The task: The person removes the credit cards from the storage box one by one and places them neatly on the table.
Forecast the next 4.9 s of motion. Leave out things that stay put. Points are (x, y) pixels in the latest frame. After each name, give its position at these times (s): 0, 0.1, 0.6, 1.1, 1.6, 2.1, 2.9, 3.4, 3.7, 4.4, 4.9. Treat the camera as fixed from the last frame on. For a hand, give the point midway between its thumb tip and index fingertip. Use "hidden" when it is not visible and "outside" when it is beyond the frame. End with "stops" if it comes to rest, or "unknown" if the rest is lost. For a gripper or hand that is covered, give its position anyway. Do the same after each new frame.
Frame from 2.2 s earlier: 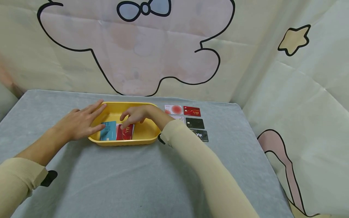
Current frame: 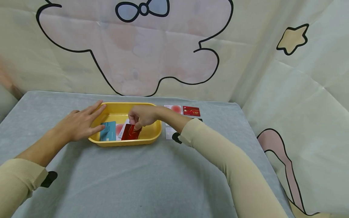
red VIP card: (131, 132) (134, 131) (144, 125) (153, 120) (165, 123) (177, 136) (179, 147) (178, 147) stops
right hand: (136, 127) (137, 127) (144, 119) (157, 115) (170, 118) (184, 132) (187, 143) (186, 143) (187, 145) (181, 135) (160, 113)

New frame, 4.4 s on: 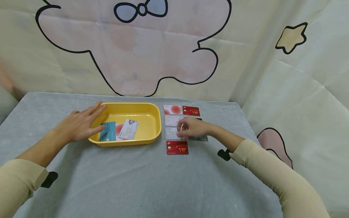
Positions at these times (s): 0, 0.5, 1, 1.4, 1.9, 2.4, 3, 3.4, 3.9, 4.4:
right hand: (181, 135) (160, 113) (143, 114) (139, 117) (136, 116) (127, 117) (123, 121) (124, 122) (124, 122) (126, 124)

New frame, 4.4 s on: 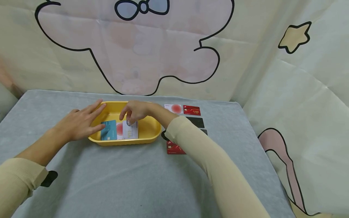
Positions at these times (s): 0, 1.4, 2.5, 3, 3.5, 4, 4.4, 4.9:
white VIP card with diamond picture: (130, 130) (151, 127) (175, 128) (186, 137) (195, 142) (200, 146) stops
right hand: (126, 122) (150, 119) (185, 121) (197, 133) (205, 138) (211, 143) (212, 146) (211, 145)

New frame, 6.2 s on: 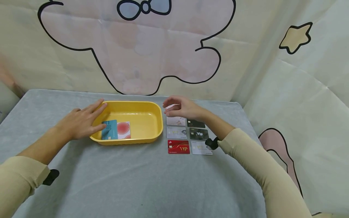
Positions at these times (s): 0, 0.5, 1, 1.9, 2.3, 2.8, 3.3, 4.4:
right hand: (166, 110) (151, 113) (139, 117) (124, 120) (120, 122) (119, 124) (118, 124) (121, 122)

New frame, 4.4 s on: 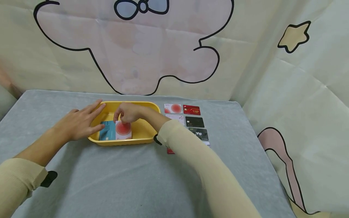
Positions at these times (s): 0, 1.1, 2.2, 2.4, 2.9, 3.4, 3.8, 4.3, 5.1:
white card with red circles: (123, 130) (141, 123) (159, 126) (164, 132) (173, 145) (179, 156) (182, 162) stops
right hand: (120, 122) (140, 116) (167, 119) (171, 124) (180, 138) (185, 149) (188, 156) (189, 158) (190, 154)

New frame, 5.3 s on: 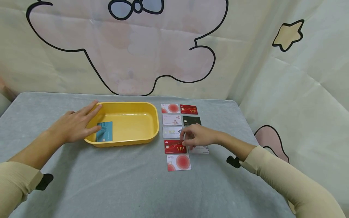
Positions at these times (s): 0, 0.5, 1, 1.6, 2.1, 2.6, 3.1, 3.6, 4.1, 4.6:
right hand: (184, 144) (161, 116) (140, 112) (128, 116) (117, 120) (110, 122) (105, 124) (104, 126) (105, 128) (107, 131)

